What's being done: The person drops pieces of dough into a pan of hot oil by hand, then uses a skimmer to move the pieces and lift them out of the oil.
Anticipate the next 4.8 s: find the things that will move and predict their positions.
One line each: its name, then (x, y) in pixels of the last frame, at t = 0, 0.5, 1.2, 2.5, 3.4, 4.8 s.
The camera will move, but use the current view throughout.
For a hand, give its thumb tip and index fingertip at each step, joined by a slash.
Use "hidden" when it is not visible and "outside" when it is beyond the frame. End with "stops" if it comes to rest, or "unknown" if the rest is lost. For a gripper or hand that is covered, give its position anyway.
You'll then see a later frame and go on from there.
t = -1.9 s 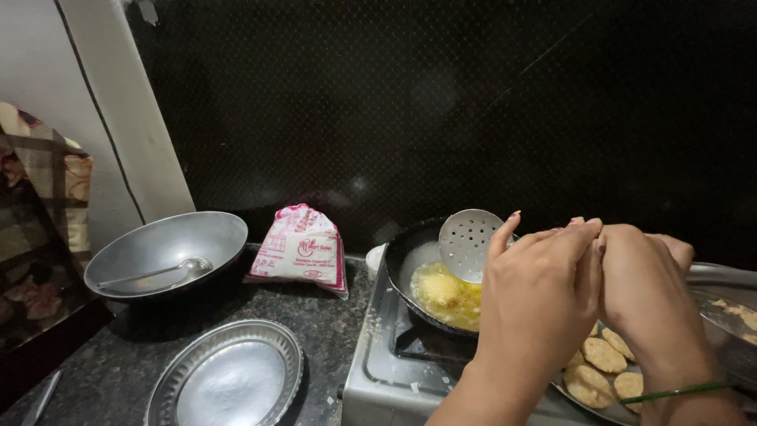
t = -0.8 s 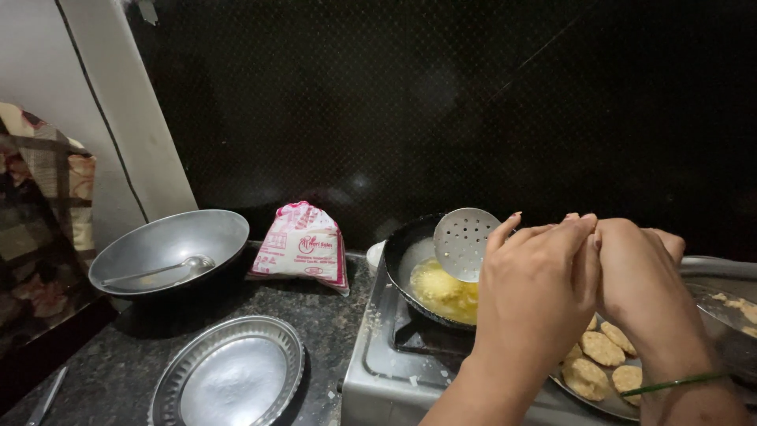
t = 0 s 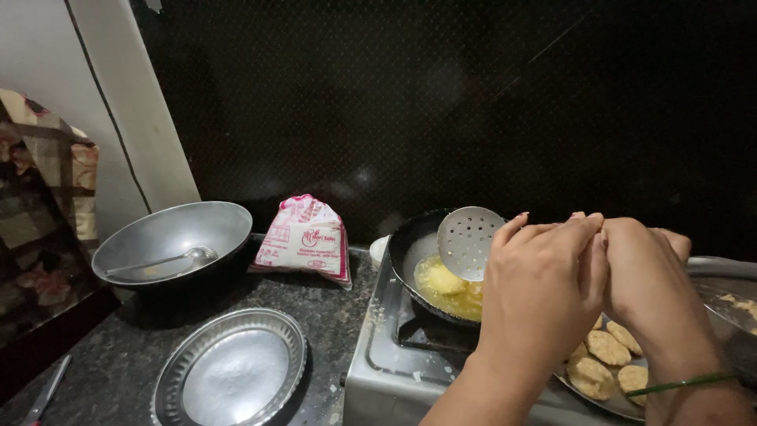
perforated steel skimmer: (470, 243) (468, 245) (469, 247) (486, 261) (470, 262) (456, 287)
round yellow dough piece: (445, 279) (445, 279) (445, 279) (445, 279) (447, 297) hidden
left hand: (598, 240)/(600, 220) (597, 240)/(594, 227) (602, 238)/(598, 226) (466, 189)/(477, 187) (457, 186)/(469, 185) (459, 189)/(471, 187)
right hand: (590, 245)/(592, 273) (583, 247)/(583, 272) (603, 240)/(601, 266) (531, 249)/(526, 247) (517, 254)/(516, 248) (502, 272)/(501, 263)

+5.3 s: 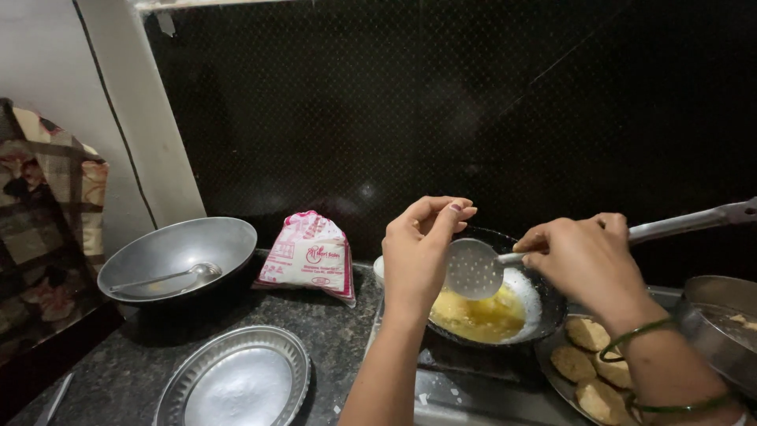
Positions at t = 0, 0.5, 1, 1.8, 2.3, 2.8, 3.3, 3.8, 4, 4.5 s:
perforated steel skimmer: (473, 269) (476, 248) (479, 248) (487, 251) (491, 253) (501, 248) (500, 257) (503, 259) (511, 262) (481, 262)
left hand: (453, 202)/(466, 199) (452, 202)/(464, 200) (454, 201)/(467, 200) (461, 204)/(473, 203) (463, 207)/(476, 206) (467, 210)/(479, 209) (466, 210)/(479, 210) (481, 221)/(492, 220) (540, 250)/(538, 240) (622, 289)/(620, 264)
right hand: (524, 266)/(526, 253) (530, 252)/(533, 239) (533, 251)/(534, 243) (546, 263)/(550, 254) (549, 268)/(556, 259) (565, 265)/(570, 258) (563, 273)/(570, 265) (562, 276)/(565, 268) (553, 284)/(557, 271) (582, 298)/(591, 314)

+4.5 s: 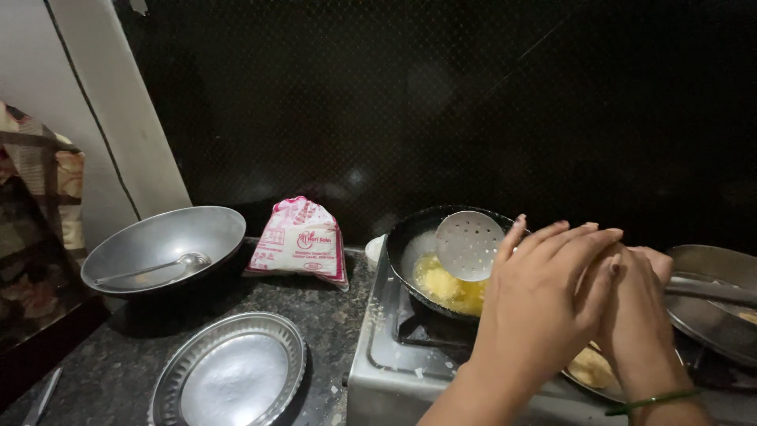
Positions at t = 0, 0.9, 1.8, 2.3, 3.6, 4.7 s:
perforated steel skimmer: (471, 245) (471, 250) (467, 256) (466, 254) (448, 211) (458, 196)
left hand: (614, 266)/(611, 242) (612, 269)/(609, 247) (613, 273)/(605, 254) (615, 269)/(605, 253) (565, 189)/(560, 182) (574, 187)/(573, 178)
right hand: (571, 277)/(581, 292) (573, 275)/(576, 287) (575, 284)/(580, 298) (570, 281)/(574, 293) (554, 226)/(552, 214) (550, 212)/(543, 205)

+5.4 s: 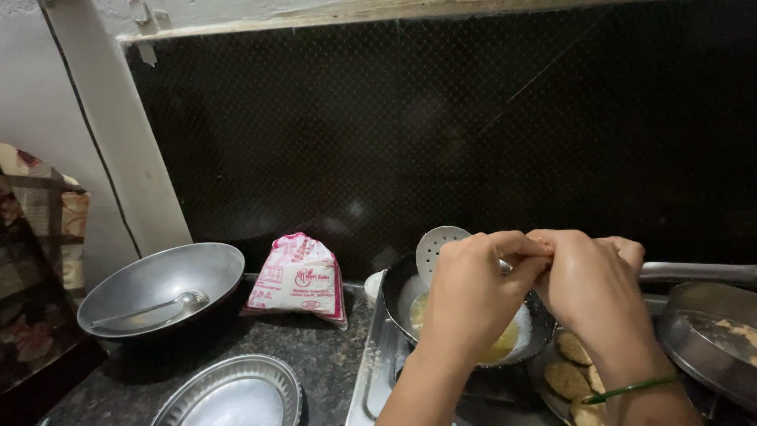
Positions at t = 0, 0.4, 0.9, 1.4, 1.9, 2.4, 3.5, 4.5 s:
perforated steel skimmer: (436, 248) (428, 255) (427, 256) (426, 260) (425, 262) (424, 264) stops
left hand: (541, 257)/(547, 245) (536, 262)/(540, 249) (536, 264)/(540, 253) (532, 264)/(539, 253) (531, 267)/(536, 255) (531, 269)/(534, 256) (530, 270)/(534, 257) (530, 274)/(533, 262)
right hand: (528, 267)/(522, 269) (523, 274)/(517, 269) (519, 279)/(516, 275) (518, 274)/(515, 275) (516, 278)/(514, 277) (516, 278)/(514, 277) (513, 281)/(513, 278) (513, 286)/(516, 284)

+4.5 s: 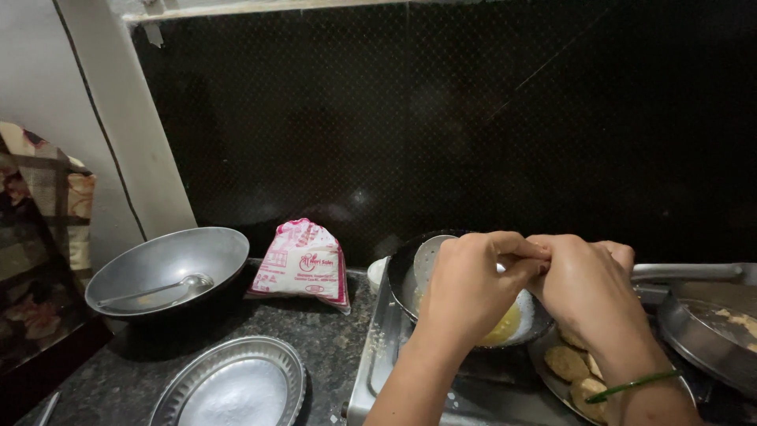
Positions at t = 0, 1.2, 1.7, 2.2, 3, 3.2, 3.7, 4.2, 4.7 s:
perforated steel skimmer: (431, 257) (488, 296) (481, 301) (475, 297) (467, 305) (462, 315) (484, 299) (483, 284) (481, 280)
left hand: (540, 262)/(543, 250) (502, 241)/(503, 238) (495, 240)/(497, 236) stops
right hand: (521, 275)/(523, 274) (532, 282)/(520, 283) (523, 294)/(515, 290) (514, 288)/(514, 278) (505, 290)/(504, 280) (506, 296)/(502, 286) (531, 291)/(533, 285) (523, 283)/(530, 274) (517, 274)/(523, 267)

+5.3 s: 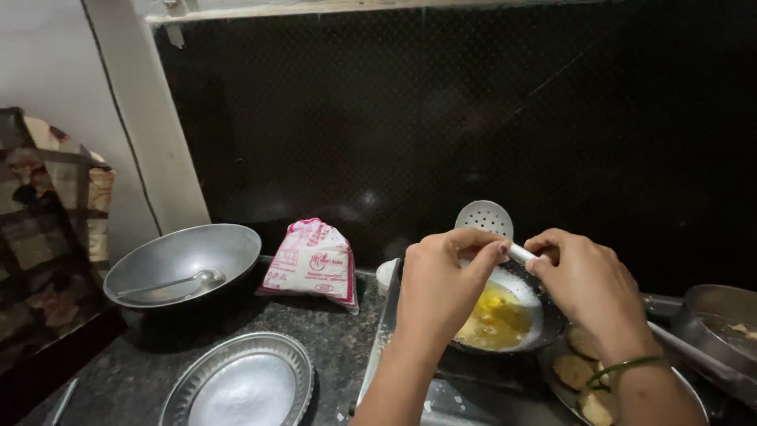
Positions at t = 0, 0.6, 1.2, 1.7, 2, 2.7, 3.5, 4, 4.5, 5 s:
perforated steel skimmer: (485, 224) (467, 224) (508, 236) (500, 254) (490, 263) (488, 281) (480, 291) (488, 290) (486, 296) (493, 293)
left hand: (504, 244)/(501, 238) (494, 249)/(491, 244) (476, 242)/(479, 235) (464, 229)/(469, 226) (486, 219)/(487, 214) (474, 217)/(479, 211) (460, 218)/(471, 214) (467, 219)/(478, 214) (466, 222)/(478, 215) (458, 220)/(470, 215)
right hand: (530, 265)/(536, 251) (512, 273)/(514, 252) (552, 292)/(554, 269) (556, 286)/(557, 265) (548, 281)/(544, 264) (554, 289)/(559, 278) (535, 285)/(539, 267) (549, 284)/(559, 266) (551, 287)/(564, 270) (560, 287)/(574, 268)

